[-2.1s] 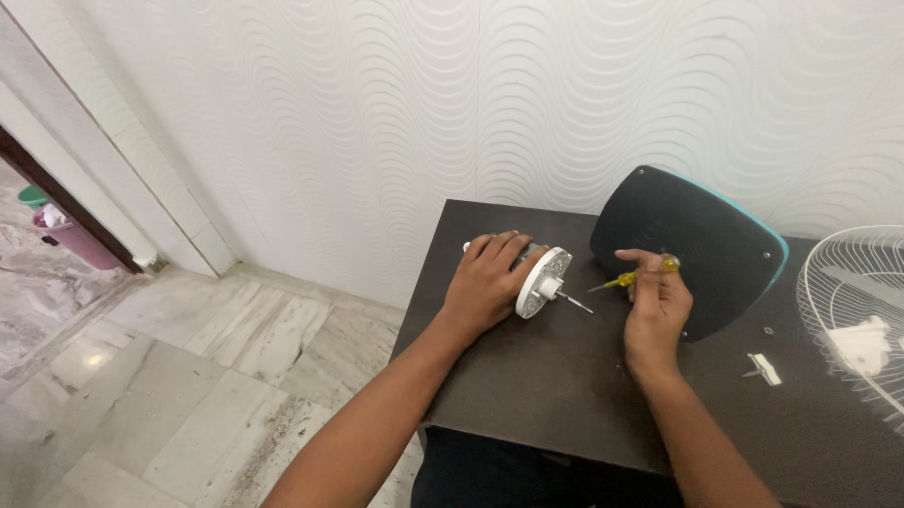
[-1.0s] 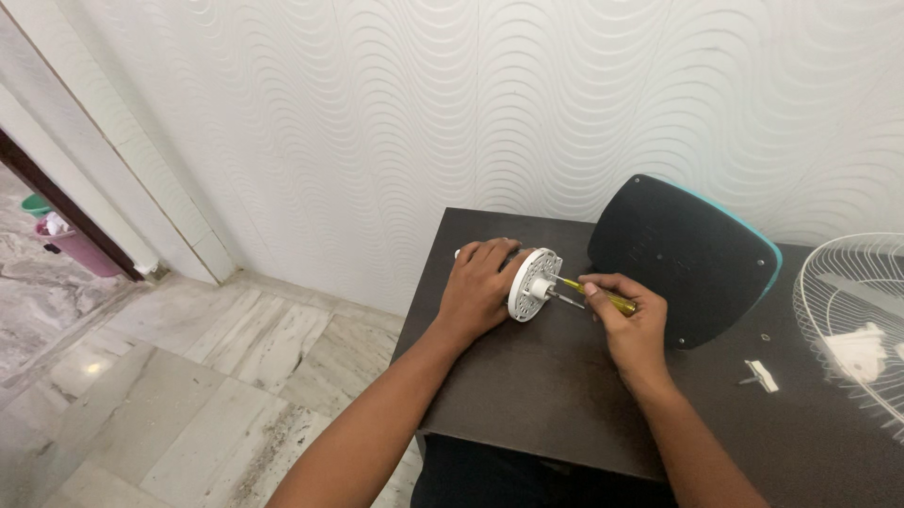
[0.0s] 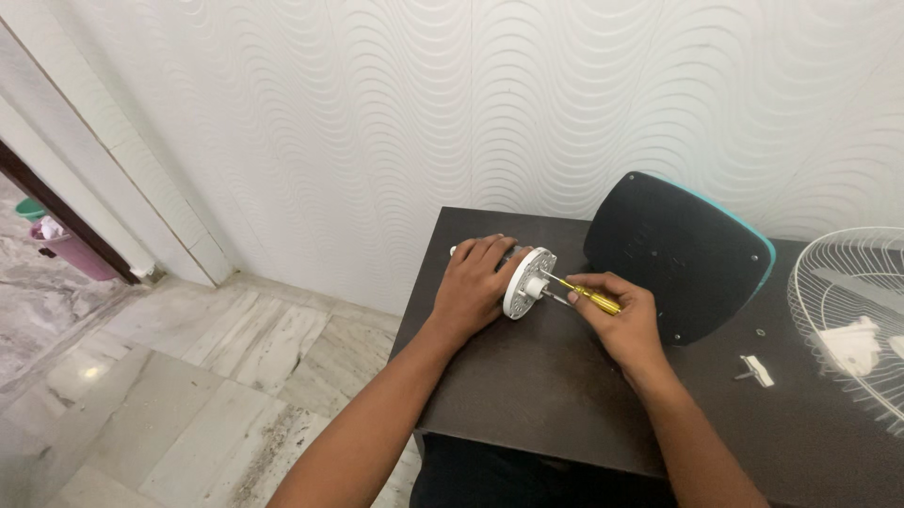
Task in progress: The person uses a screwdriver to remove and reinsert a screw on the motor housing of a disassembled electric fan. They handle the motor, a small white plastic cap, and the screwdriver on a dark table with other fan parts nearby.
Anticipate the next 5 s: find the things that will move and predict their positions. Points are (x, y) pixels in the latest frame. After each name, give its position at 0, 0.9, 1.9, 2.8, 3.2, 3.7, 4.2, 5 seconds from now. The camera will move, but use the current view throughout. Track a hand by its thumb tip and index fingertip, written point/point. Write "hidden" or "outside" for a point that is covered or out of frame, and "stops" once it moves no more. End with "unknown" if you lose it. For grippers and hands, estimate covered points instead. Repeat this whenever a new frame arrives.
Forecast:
yellow screwdriver: (589, 294) (572, 286) (564, 287) (587, 295) (578, 294) (578, 292) (579, 288) (585, 285)
left hand: (519, 282)/(526, 247) (528, 298)/(522, 251) (535, 308)/(529, 258) (521, 283)/(527, 249) (523, 282)/(530, 248) (516, 272)/(527, 245) (511, 270)/(526, 243) (520, 274)/(524, 233)

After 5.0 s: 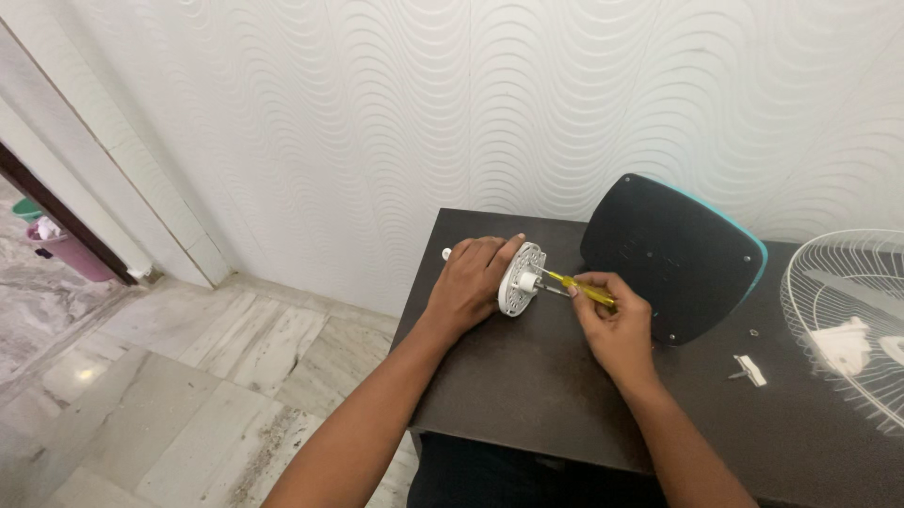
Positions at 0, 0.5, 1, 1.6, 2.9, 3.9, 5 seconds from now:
fan motor with white vented cover: (507, 274) (505, 276) (507, 276) (484, 246) (496, 257) (508, 277) (511, 277)
white plastic bracket: (842, 346) (842, 346) (842, 346) (842, 346) (842, 346) (834, 339) (839, 287)
left hand: (516, 276)/(519, 235) (512, 282)/(519, 237) (522, 292)/(516, 233) (512, 272)/(453, 204) (516, 293)/(485, 218) (498, 301)/(523, 246) (504, 312)/(513, 242)
right hand: (575, 290)/(575, 280) (576, 288)/(578, 279) (605, 271)/(591, 308) (577, 309)/(586, 300) (736, 346)/(746, 336) (820, 374)/(798, 313) (833, 361)/(819, 336)

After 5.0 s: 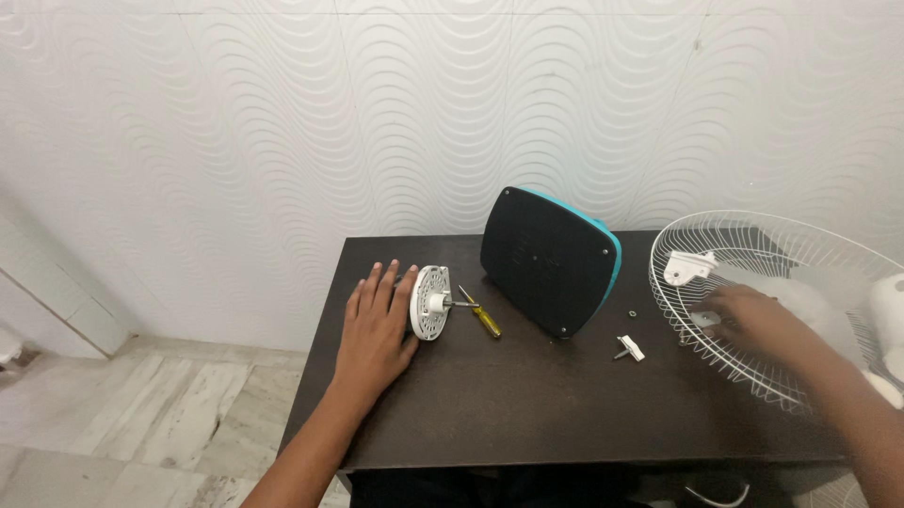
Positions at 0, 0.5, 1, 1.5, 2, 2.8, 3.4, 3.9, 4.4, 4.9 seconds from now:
fan motor with white vented cover: (417, 302) (400, 306) (400, 316) (409, 316) (414, 320) (390, 286) (395, 298) (389, 296) stops
round white plastic cap: hidden (686, 296) (535, 370) (518, 360) (517, 354) stops
left hand: (415, 336)/(412, 268) (362, 337)/(361, 296) (376, 354)/(358, 329) (399, 342)/(383, 314) (426, 383)/(440, 296) (403, 294)/(385, 262) (337, 268)/(384, 290) (346, 273)/(376, 284) (384, 306)/(352, 284) (433, 340)/(366, 280)
right hand: (705, 332)/(692, 312) (687, 314)/(686, 298) (538, 392)/(531, 369) (519, 378)/(513, 359) (519, 373)/(515, 356) (518, 366)/(516, 352) (522, 364)/(518, 350) (524, 364)/(520, 351) (524, 365)/(520, 351) (520, 372)/(519, 354)

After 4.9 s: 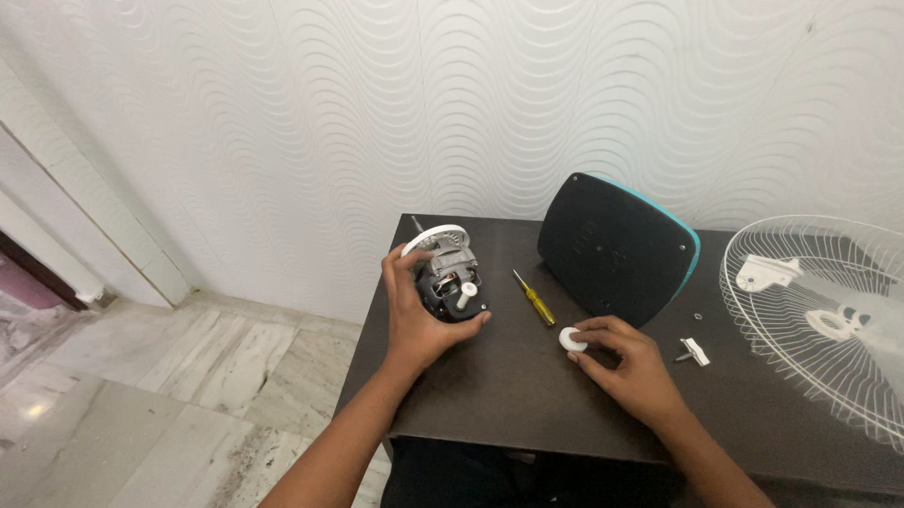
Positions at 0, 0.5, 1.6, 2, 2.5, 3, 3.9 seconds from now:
fan motor with white vented cover: (446, 272) (456, 281) stops
round white plastic cap: (572, 339) (570, 341) (575, 342) (569, 343) (572, 321) (569, 317) (552, 302)
left hand: (488, 318)/(427, 252) (492, 324)/(452, 259) (499, 327)/(475, 271) (508, 316)/(491, 280) (578, 358)/(571, 307) (576, 337)/(567, 305) (559, 320)/(546, 285)
right hand: (573, 359)/(572, 341) (568, 361)/(569, 341) (585, 342)/(577, 333) (587, 332)/(565, 339) (591, 317)/(564, 320) (593, 321)/(569, 325) (584, 338)/(581, 331)

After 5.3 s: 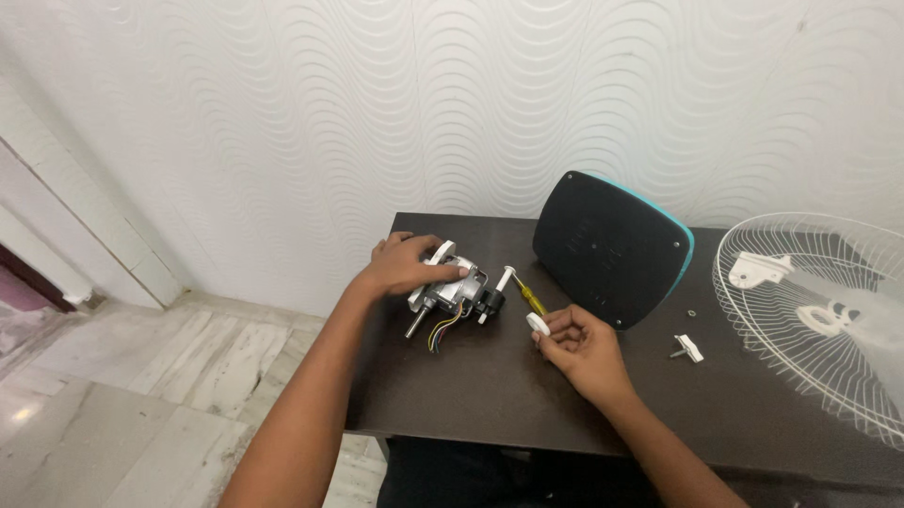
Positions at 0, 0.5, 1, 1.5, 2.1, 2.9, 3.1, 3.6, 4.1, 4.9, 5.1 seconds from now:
fan motor with white vented cover: (453, 286) (459, 300) (464, 300) (474, 310) (466, 294) (460, 309) (463, 304) (475, 299) (474, 297) (454, 292) (448, 304)
round white plastic cap: (538, 325) (533, 328) (540, 325) (545, 324) (547, 326) (523, 347) (520, 343) (523, 343) (523, 342) (536, 327) (536, 328)
left hand: (464, 277)/(440, 248) (442, 305)/(463, 244) (444, 325)/(458, 262) (448, 344)/(485, 281) (439, 331)/(470, 282) (447, 284)/(471, 255) (450, 277)/(472, 257) (494, 333)/(481, 273) (492, 331)/(485, 272) (481, 279)/(456, 264) (481, 293)/(459, 286)
right hand: (538, 335)/(544, 329) (532, 341)/(538, 333) (537, 335)/(552, 337) (542, 337)/(554, 334) (540, 338)/(556, 336) (514, 371)/(514, 323) (513, 366)/(515, 315) (517, 361)/(522, 309) (517, 360)/(519, 307) (528, 341)/(524, 313) (525, 343)/(524, 312)

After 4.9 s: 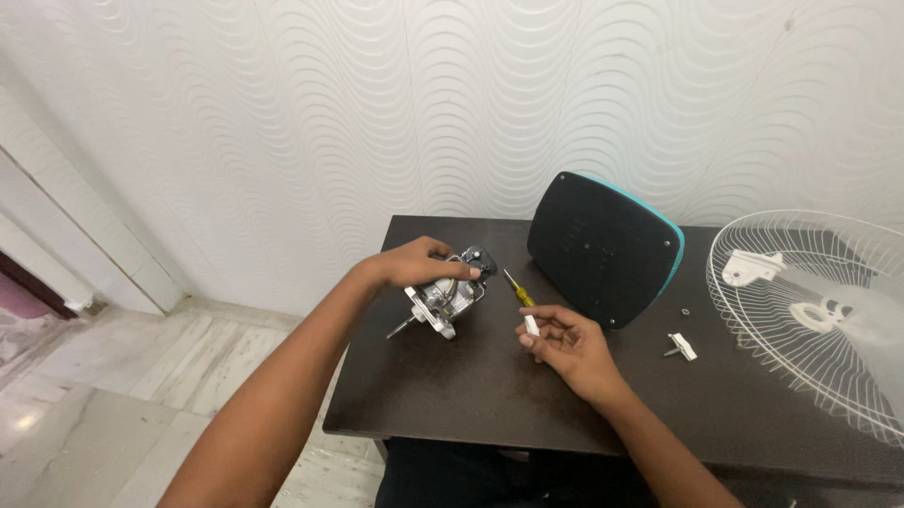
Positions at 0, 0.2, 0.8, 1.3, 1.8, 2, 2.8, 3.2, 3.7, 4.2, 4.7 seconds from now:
fan motor with white vented cover: (449, 292) (444, 304) (468, 296) (486, 320) (489, 320) (481, 315) (471, 306) stops
round white plastic cap: (531, 326) (530, 326) (516, 336) (525, 334) (538, 320) (533, 323) (543, 319) (544, 313) (525, 308) (518, 305) (518, 303)
left hand: (475, 278)/(451, 265) (476, 292)/(455, 286) (504, 274)/(477, 259) (482, 374)/(497, 286) (494, 375)/(516, 345) (486, 391)/(508, 339) (456, 351)/(465, 274) (469, 338)/(455, 283) stops
right hand: (523, 339)/(519, 312) (520, 341)/(519, 311) (507, 357)/(505, 324) (514, 355)/(511, 321) (528, 337)/(527, 308) (525, 336)/(524, 308) (546, 322)/(542, 317) (560, 314)/(548, 312) (533, 327)/(529, 310) (523, 327)/(520, 310) (526, 329)/(518, 310)

